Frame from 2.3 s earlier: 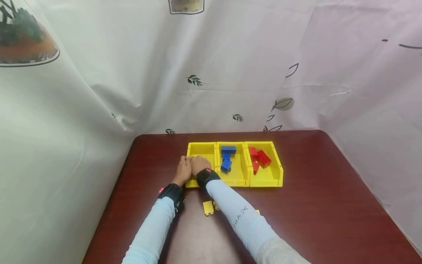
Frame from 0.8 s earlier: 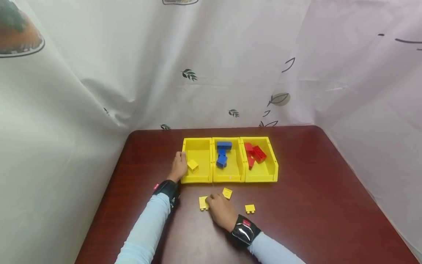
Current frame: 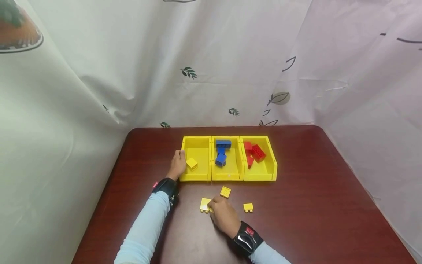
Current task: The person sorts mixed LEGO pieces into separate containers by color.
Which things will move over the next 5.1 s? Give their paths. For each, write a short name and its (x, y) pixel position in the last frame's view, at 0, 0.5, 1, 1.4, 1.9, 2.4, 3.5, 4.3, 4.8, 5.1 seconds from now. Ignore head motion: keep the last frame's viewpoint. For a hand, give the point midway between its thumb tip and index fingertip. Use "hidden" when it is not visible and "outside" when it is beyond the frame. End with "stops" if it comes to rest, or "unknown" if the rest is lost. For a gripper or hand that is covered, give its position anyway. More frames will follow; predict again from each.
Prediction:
small yellow LEGO brick: (210, 209) (202, 181) hidden hidden hidden hidden (189, 157) stops
yellow LEGO brick: (205, 205) (205, 205) (205, 205) (205, 205) (205, 205) (205, 205) (203, 213) (192, 183) hidden hidden
right hand: (210, 213) (199, 182) (190, 160) (190, 160) (189, 161) (187, 161) (204, 215) (191, 184) (187, 160) (188, 160)

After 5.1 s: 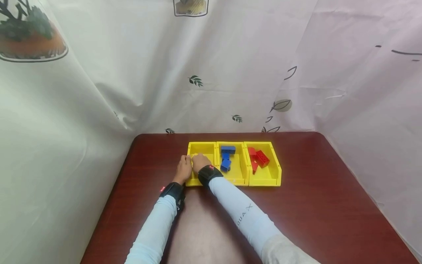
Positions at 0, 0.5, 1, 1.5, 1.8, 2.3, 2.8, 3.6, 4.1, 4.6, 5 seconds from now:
square yellow LEGO brick: hidden hidden hidden hidden hidden (232, 210) (201, 168) hidden hidden hidden (197, 157)
right hand: (194, 165) (194, 164) (211, 179) (230, 213) (232, 218) (228, 212) (198, 171) (196, 162) (195, 161) (195, 160) (236, 194)

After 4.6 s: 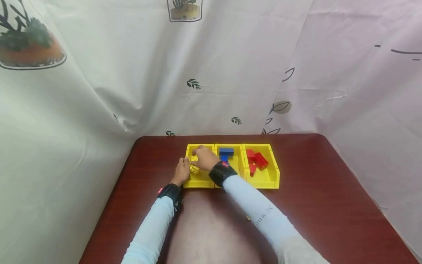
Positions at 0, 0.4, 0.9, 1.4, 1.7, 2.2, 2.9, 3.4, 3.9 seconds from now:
small yellow LEGO brick: (249, 218) (249, 218) (250, 219) (250, 218) (231, 205) (194, 173) hidden hidden hidden
right hand: (192, 162) (232, 196) (249, 226) (248, 224) (228, 209) (194, 175) (192, 163) stops

